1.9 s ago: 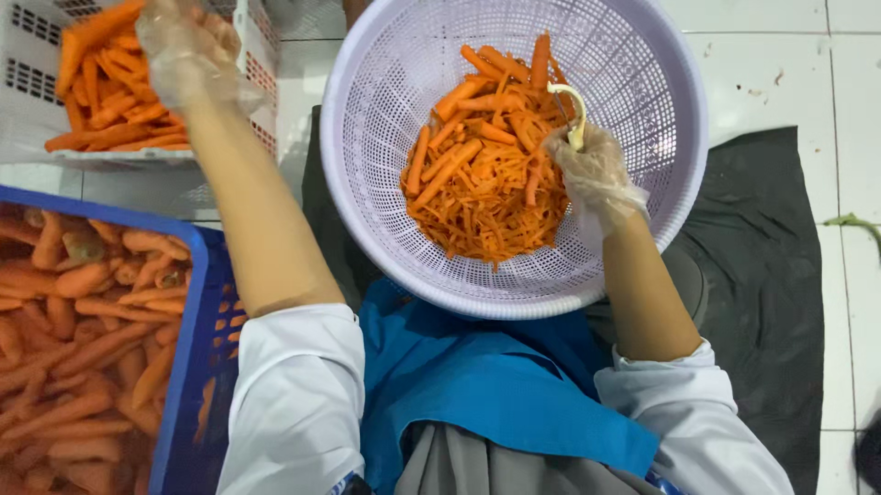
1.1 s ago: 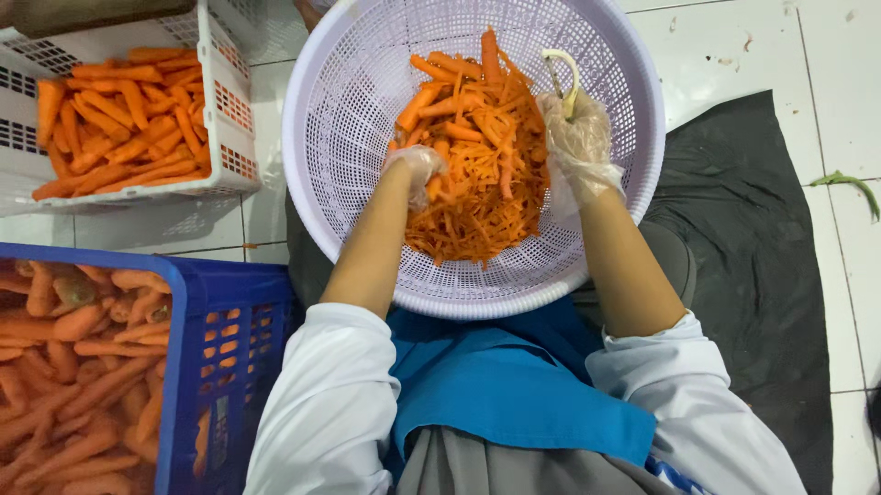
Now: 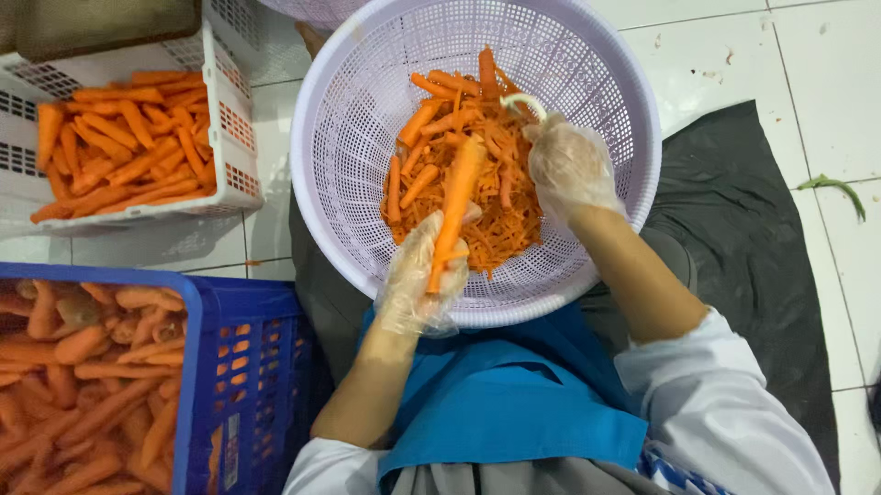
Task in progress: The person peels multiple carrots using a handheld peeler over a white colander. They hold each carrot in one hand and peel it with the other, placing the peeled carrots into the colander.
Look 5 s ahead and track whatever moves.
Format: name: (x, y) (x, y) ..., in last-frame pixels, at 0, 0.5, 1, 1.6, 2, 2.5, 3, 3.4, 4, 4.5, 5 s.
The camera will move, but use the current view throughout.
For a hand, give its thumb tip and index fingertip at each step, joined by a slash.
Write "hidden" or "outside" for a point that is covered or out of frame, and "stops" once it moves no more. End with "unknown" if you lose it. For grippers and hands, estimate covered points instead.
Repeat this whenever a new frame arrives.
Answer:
white handheld peeler: (531, 109) (532, 97) (527, 104) (477, 143) (525, 87) (513, 94) (507, 99) (464, 166) (465, 145) (467, 125) (451, 163)
long thick carrot: (456, 213) (465, 209) (464, 210) (457, 157) (451, 201) (454, 207) (464, 210) (447, 198) (446, 213) (447, 204) (439, 196)
left hand: (430, 213)/(469, 209) (437, 210)/(458, 225) (439, 208)/(471, 208) (435, 152)/(454, 150) (418, 195)/(447, 197) (419, 201)/(452, 199) (424, 207)/(463, 200) (422, 194)/(454, 190) (426, 194)/(462, 188) (427, 194)/(455, 185) (409, 188)/(442, 178)
right hand: (527, 132)/(540, 147) (536, 124)/(536, 134) (526, 116)/(523, 137) (495, 154)/(484, 159) (525, 105)/(528, 124) (508, 115)/(516, 130) (510, 110)/(501, 132) (474, 161)/(474, 168) (471, 151)/(485, 157) (469, 131)/(486, 132) (455, 164)/(466, 153)

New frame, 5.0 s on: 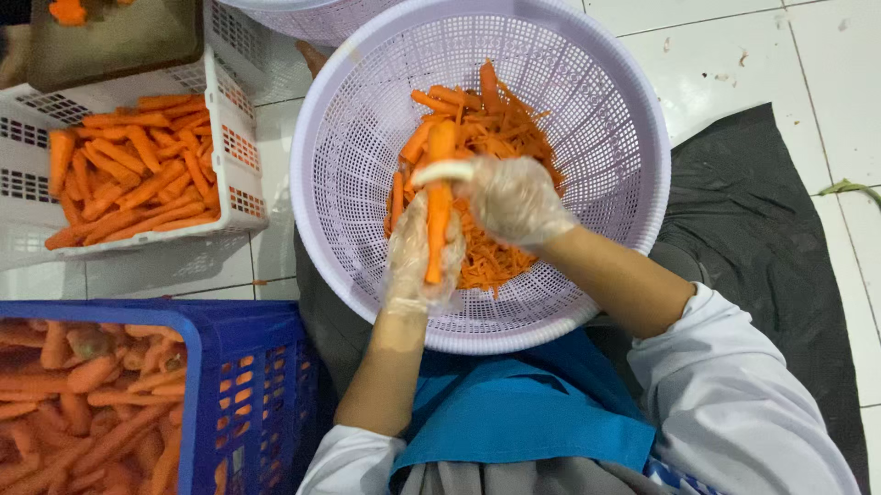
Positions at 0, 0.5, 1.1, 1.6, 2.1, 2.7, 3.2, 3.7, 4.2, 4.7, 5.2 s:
white handheld peeler: (454, 172) (450, 188) (465, 157) (499, 103) (489, 140) (497, 105) (503, 106) (505, 102) (504, 103) (478, 116) (474, 121)
long thick carrot: (439, 202) (442, 206) (442, 214) (455, 226) (415, 155) (451, 209) (442, 209) stops
left hand: (413, 196)/(446, 187) (420, 196)/(455, 195) (420, 201)/(454, 192) (437, 220)/(468, 212) (417, 155)/(429, 136) (422, 206)/(460, 200) (407, 204)/(443, 187) (413, 209)/(459, 191) (419, 206)/(462, 192) (418, 202)/(451, 193) (417, 198)/(459, 185)
right hand: (458, 173)/(469, 162) (450, 186)/(454, 175) (472, 175)/(490, 175) (483, 123)/(476, 131) (462, 196)/(447, 161) (503, 127)/(505, 131) (507, 134)/(498, 138) (500, 121)/(496, 130) (508, 124)/(499, 119) (488, 136)/(499, 141) (479, 140)/(493, 142)

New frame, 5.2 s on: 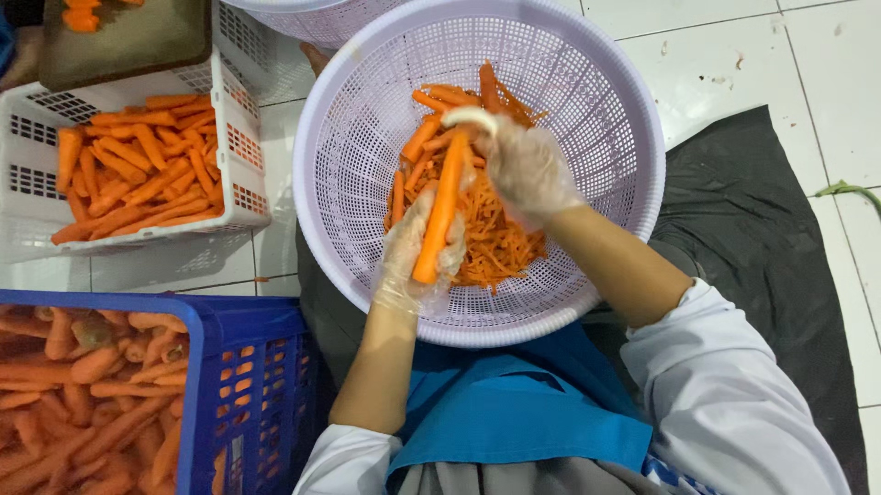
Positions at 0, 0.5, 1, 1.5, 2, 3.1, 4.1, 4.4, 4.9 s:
white handheld peeler: (479, 120) (468, 152) (455, 191) (521, 98) (549, 79) (558, 67) (504, 118) (496, 122) (522, 109)
long thick carrot: (443, 206) (439, 207) (440, 197) (475, 193) (469, 158) (162, 163) stops
slender curved carrot: (398, 198) (398, 198) (398, 198) (398, 198) (398, 198) hidden (445, 183) (456, 194) (452, 196)
left hand: (421, 195)/(463, 183) (416, 192)/(453, 179) (417, 185)/(454, 180) (480, 174)/(478, 183) (465, 189)/(466, 185) (420, 186)/(427, 169) (434, 178)/(451, 167) (438, 185)/(468, 179) (428, 189)/(459, 179)
right hand: (483, 139)/(497, 141) (471, 150)/(476, 149) (466, 174)/(462, 164) (481, 127)/(490, 131) (516, 93)/(517, 99) (531, 91)/(529, 92) (502, 137)/(512, 156) (509, 142)/(510, 151) (529, 145)/(533, 136)

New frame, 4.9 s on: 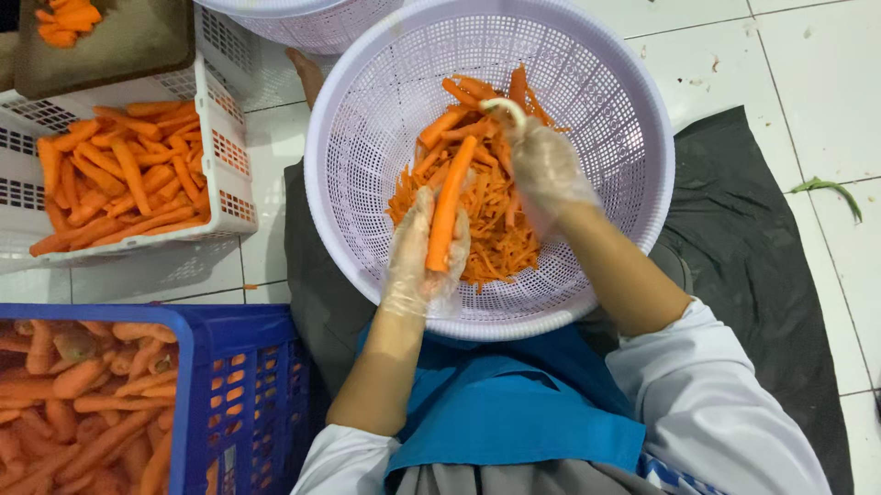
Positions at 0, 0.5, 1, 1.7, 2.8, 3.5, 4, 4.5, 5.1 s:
white handheld peeler: (513, 111) (496, 115) (496, 118) (500, 123) (508, 120) (520, 136) (521, 143) (541, 105) (514, 127)
slender curved carrot: (449, 202) (448, 198) (447, 196) (464, 214) (473, 208) (490, 224) (458, 182) (475, 202) (478, 214)
left hand: (420, 194)/(451, 183) (424, 189)/(451, 182) (419, 187)/(453, 182) (453, 190)/(477, 194) (441, 206)/(484, 205) (473, 224)/(484, 213) (437, 170)/(455, 154) (451, 188)/(485, 187) (458, 193)/(483, 202)
right hand: (521, 148)/(524, 138) (506, 150)/(515, 153) (501, 140)/(515, 154) (473, 149)/(477, 156) (518, 144)/(526, 153) (511, 151)/(502, 167) (505, 166)/(492, 159) (540, 136)/(553, 136) (492, 153)/(492, 163)

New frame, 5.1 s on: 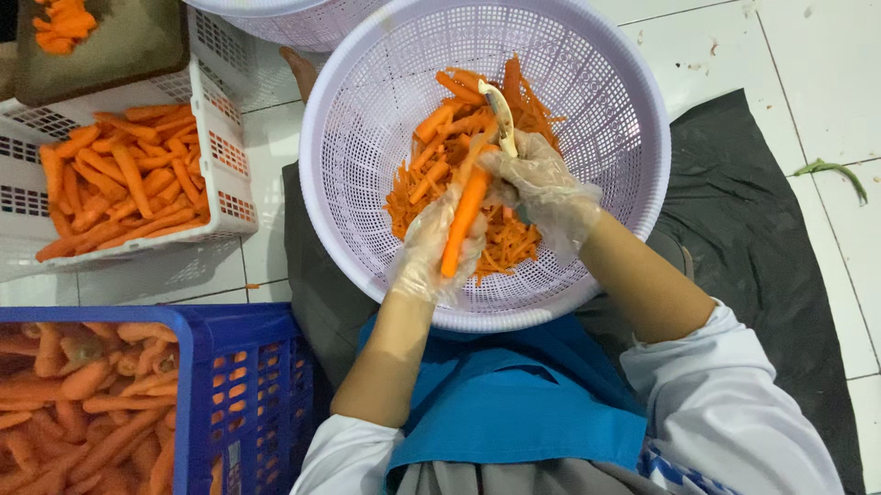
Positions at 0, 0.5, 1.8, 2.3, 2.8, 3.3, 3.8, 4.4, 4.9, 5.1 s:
white handheld peeler: (502, 118) (493, 121) (486, 162) (517, 114) (532, 99) (524, 98) (519, 110) (531, 103) (515, 113) (510, 116)
slender curved carrot: (467, 209) (466, 201) (453, 203) (448, 197) (453, 199) (456, 200) (462, 197) (484, 167) (477, 174) (434, 183)
left hand: (448, 188)/(474, 195) (447, 190)/(460, 224) (435, 201)/(450, 201) (427, 187)/(457, 181) (432, 193)/(463, 190) (429, 194)/(464, 209) (433, 192)/(473, 203) (491, 204)/(488, 186) (483, 204)/(473, 193) (436, 193)/(443, 195)
right hand: (482, 146)/(482, 155) (507, 139)/(520, 144) (498, 169)/(506, 184) (520, 138)/(521, 140) (534, 134)/(530, 132) (523, 124)/(537, 131) (519, 128)/(517, 147) (505, 149)/(499, 129) (486, 146)/(490, 148) (490, 155)/(487, 156)

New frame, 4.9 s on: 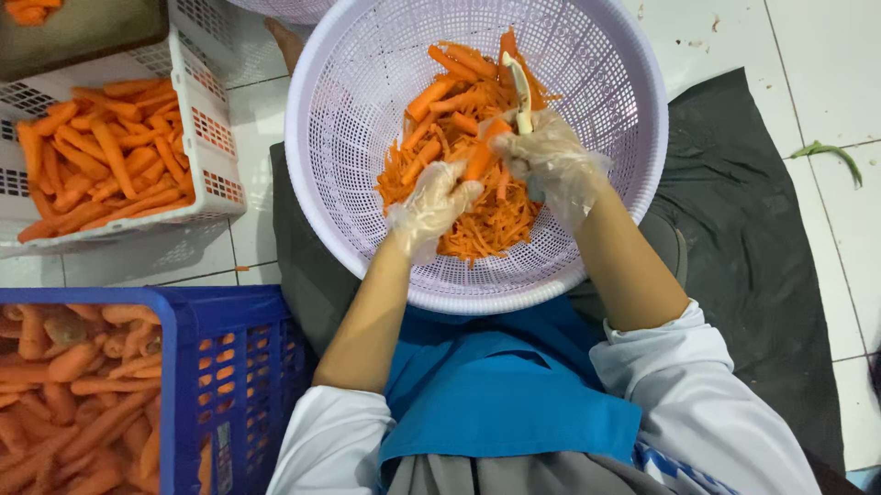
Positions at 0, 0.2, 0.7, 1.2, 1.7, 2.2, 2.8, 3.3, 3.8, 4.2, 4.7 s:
white handheld peeler: (522, 94) (516, 96) (561, 79) (565, 88) (479, 187) (472, 276) (533, 77) (542, 86) (523, 97) (495, 119) (515, 101)
slender curved carrot: (480, 157) (434, 165) (48, 110) stops
short tapered carrot: (420, 162) (420, 162) (420, 162) hidden hidden hidden (477, 166) (467, 178) stops
left hand: (484, 189)/(474, 177) (436, 175)/(443, 178) (211, 29)/(209, 25) (432, 163)/(428, 155) (454, 157)/(453, 145) (429, 164)/(423, 161) (462, 173)/(468, 167) (439, 189)/(465, 176) (433, 185)/(464, 168) (425, 179)/(459, 165) (435, 180)/(463, 185)
right hand: (490, 127)/(494, 130) (494, 138)/(490, 138) (529, 107)/(521, 102) (541, 106)/(534, 85) (479, 207)/(508, 199) (482, 292)/(506, 284) (515, 90)/(499, 103) (533, 99)/(534, 113) (519, 112)/(536, 133) (508, 137)/(530, 151) (514, 128)/(499, 131)

